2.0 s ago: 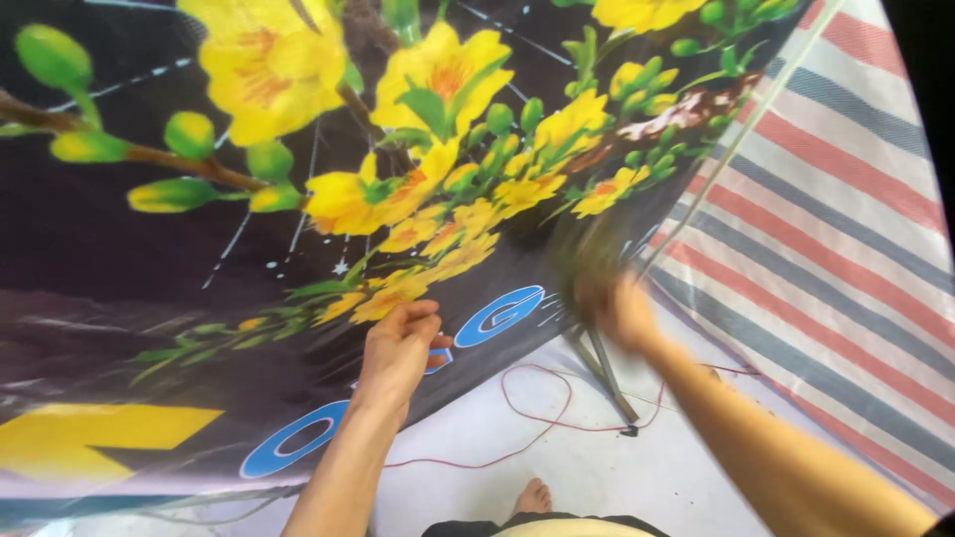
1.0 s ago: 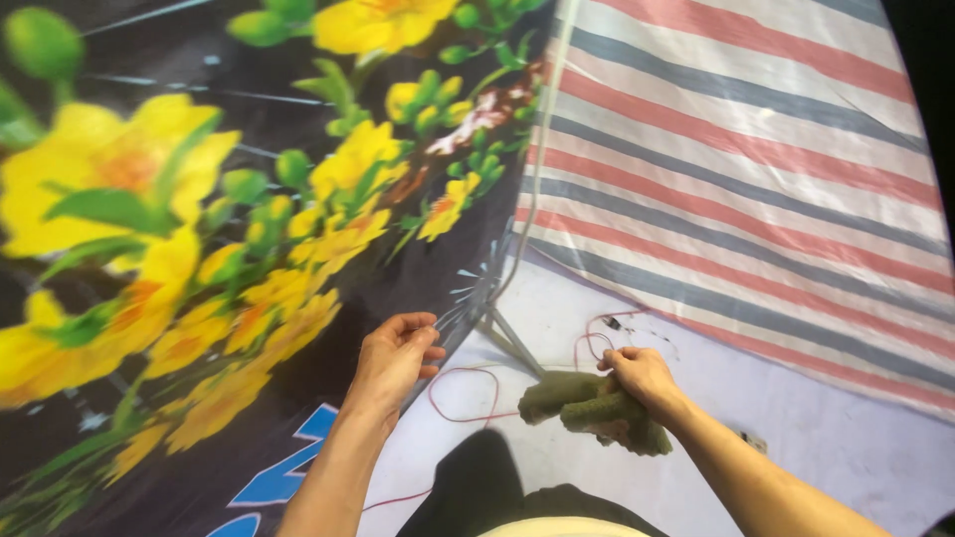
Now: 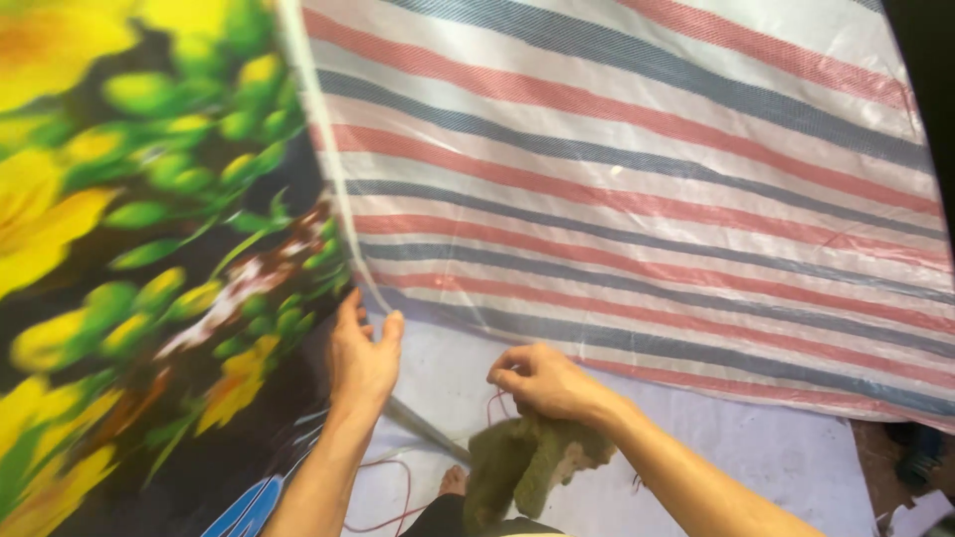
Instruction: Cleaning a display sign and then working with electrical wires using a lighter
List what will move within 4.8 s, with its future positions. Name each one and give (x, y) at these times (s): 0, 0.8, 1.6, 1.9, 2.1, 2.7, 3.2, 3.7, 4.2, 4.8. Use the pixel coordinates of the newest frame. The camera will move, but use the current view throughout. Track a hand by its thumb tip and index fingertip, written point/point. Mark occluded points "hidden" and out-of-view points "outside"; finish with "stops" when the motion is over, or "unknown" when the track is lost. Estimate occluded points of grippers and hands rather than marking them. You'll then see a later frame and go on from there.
olive green cloth: (530, 462) (529, 388) (521, 345) (511, 343) (510, 342) (493, 330) (454, 296) (431, 288) (415, 280) (414, 282)
white LED light strip: (336, 179) (340, 189) (325, 192) (329, 179) (321, 183) (307, 189) (296, 189) (304, 185) (300, 167) (304, 169)
left hand: (394, 316)/(358, 295) (383, 277)/(366, 274) (373, 259)/(356, 258) (374, 253)/(358, 251) (372, 248)/(357, 249) (357, 276)/(352, 269) (342, 268)/(341, 266) (340, 260)/(340, 263) (343, 261)/(344, 263) (344, 257)/(347, 265)
right hand: (497, 380)/(491, 382) (468, 331)/(460, 333) (459, 291)/(429, 272) (445, 289)/(414, 270) (443, 287)/(413, 270) (431, 276)/(398, 262) (384, 221)/(352, 217) (339, 208)/(344, 214) (331, 196)/(352, 207) (334, 204)/(351, 209)

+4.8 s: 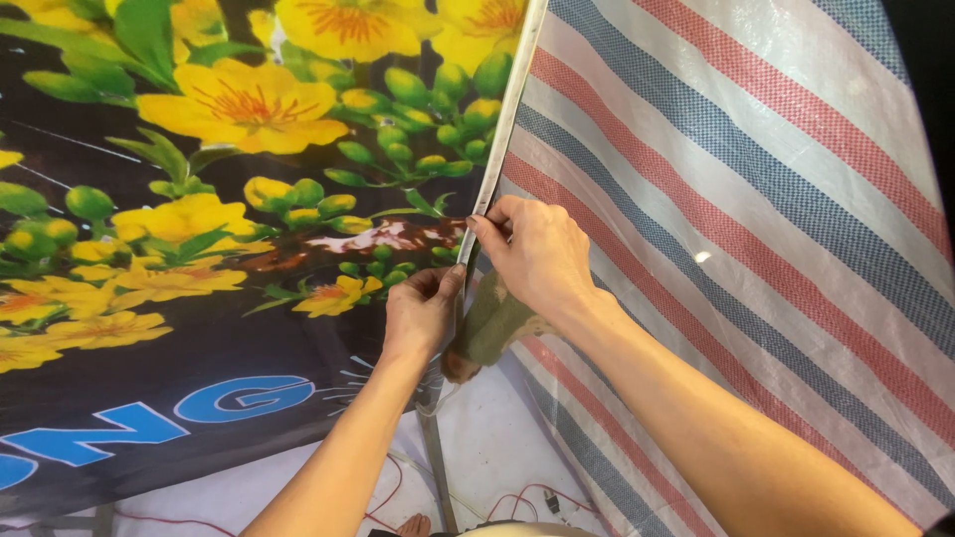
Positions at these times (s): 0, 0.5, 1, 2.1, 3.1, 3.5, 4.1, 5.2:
olive green cloth: (489, 324) (494, 325) (491, 324) (513, 363) (492, 365) (495, 367) (485, 393) (482, 404)
right hand: (477, 225)/(488, 237) (481, 228)/(490, 236) (480, 225)/(490, 235) (482, 275)/(486, 267) (466, 270)/(485, 287) (474, 275)/(482, 276) (471, 307)/(473, 289) (467, 321)/(464, 290)

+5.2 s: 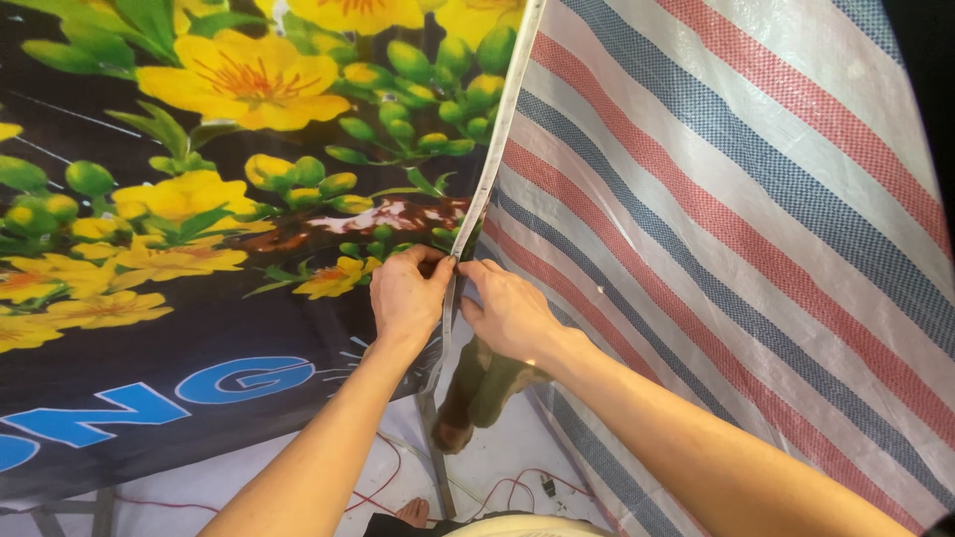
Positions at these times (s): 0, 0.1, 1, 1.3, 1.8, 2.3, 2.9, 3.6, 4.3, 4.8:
olive green cloth: (480, 385) (479, 382) (428, 459) (428, 476) (433, 478) (433, 453) (428, 425) (430, 433) (428, 438) (438, 461)
white LED light strip: (483, 191) (481, 191) (462, 242) (460, 249) (457, 253) (458, 250) (459, 237) stops
left hand: (449, 260)/(446, 261) (450, 261)/(446, 262) (452, 279)/(444, 286) (452, 288)/(445, 295) (450, 302)/(441, 310) (446, 308)/(436, 315) (449, 299)/(439, 308) (447, 300)/(438, 306) (446, 302)/(439, 308) (447, 308)/(439, 316)
right hand: (466, 303)/(462, 273) (467, 301)/(462, 273) (436, 379)/(438, 351) (437, 396)/(441, 371) (439, 403)/(442, 381) (446, 381)/(451, 352) (435, 360)/(449, 321) (436, 366)/(450, 322) (432, 369)/(449, 319) (439, 388)/(449, 348)

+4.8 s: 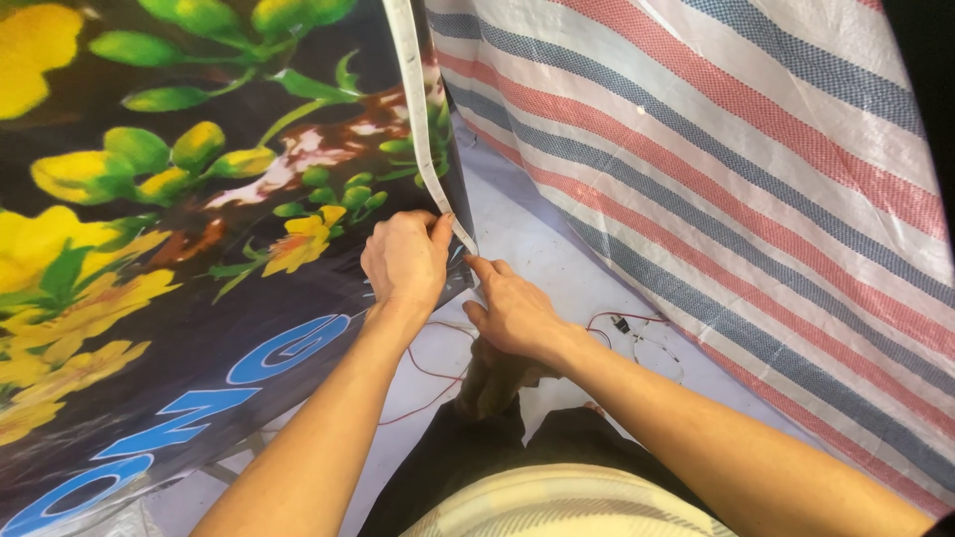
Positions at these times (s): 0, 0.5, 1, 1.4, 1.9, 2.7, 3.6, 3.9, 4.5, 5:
olive green cloth: (494, 380) (505, 403) (516, 409) (529, 404) (565, 364) (637, 389) (609, 474) (517, 522) outside (511, 514)
white LED light strip: (421, 142) (422, 151) (426, 159) (452, 166) stops
left hand: (448, 222)/(444, 232) (452, 229)/(447, 237) (458, 235)/(450, 243) (466, 245)/(459, 251) (529, 304)/(515, 306) (562, 359)/(546, 343) (476, 430)/(460, 404) (390, 511)/(374, 482) outside (469, 498)/(476, 471)
right hand: (472, 309)/(470, 259) (483, 330)/(479, 300) (494, 335)/(491, 312) (507, 334)/(504, 308) (560, 304)/(548, 297) (648, 336)/(633, 350) (653, 510)/(630, 491) outside/(533, 508) outside (508, 531)/(514, 453)

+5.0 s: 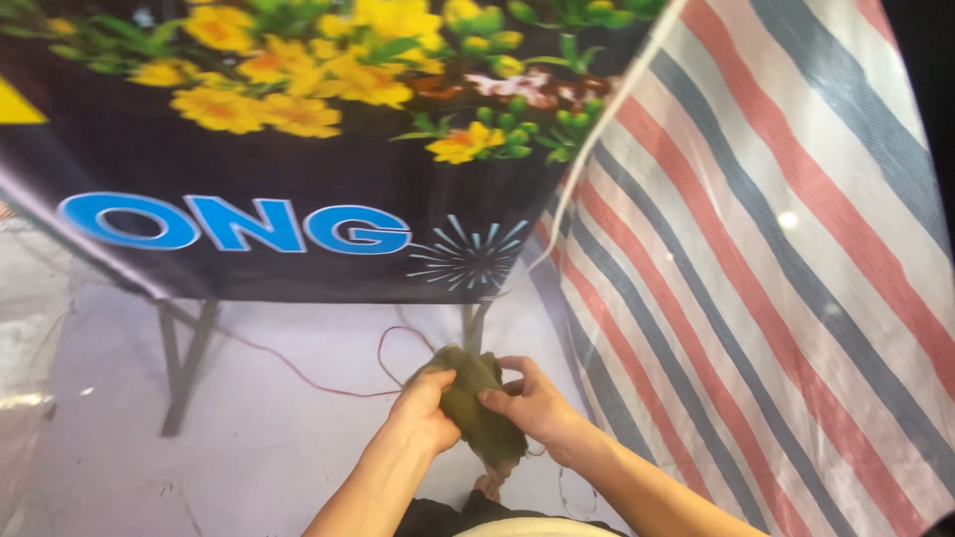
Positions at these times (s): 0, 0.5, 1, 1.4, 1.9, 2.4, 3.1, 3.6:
olive green cloth: (475, 403) (524, 359) (498, 397) (520, 364) (577, 449) (517, 447) outside outside
left hand: (451, 374)/(459, 368) (507, 329)/(499, 327) (401, 377)/(398, 372) (507, 362)/(502, 325) (611, 457)/(570, 395) (497, 505)/(482, 506) outside outside
right hand: (481, 391)/(499, 365) (542, 375)/(540, 381) (571, 402)/(570, 419) (581, 383)/(573, 305) (565, 391)/(579, 407) (521, 317)/(521, 341) outside outside

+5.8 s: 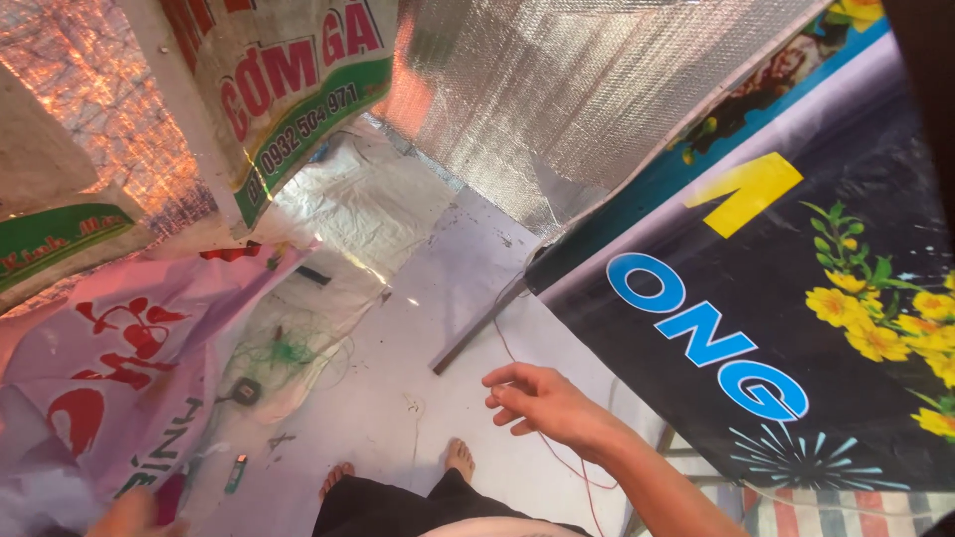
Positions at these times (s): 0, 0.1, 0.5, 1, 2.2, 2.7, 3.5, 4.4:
white LED light strip: (880, 507) (880, 507) (880, 507) (880, 507) (880, 507) (880, 507) outside outside
right hand: (498, 389)/(484, 389) (502, 399)/(488, 398) (557, 465)/(542, 462) outside outside outside outside outside

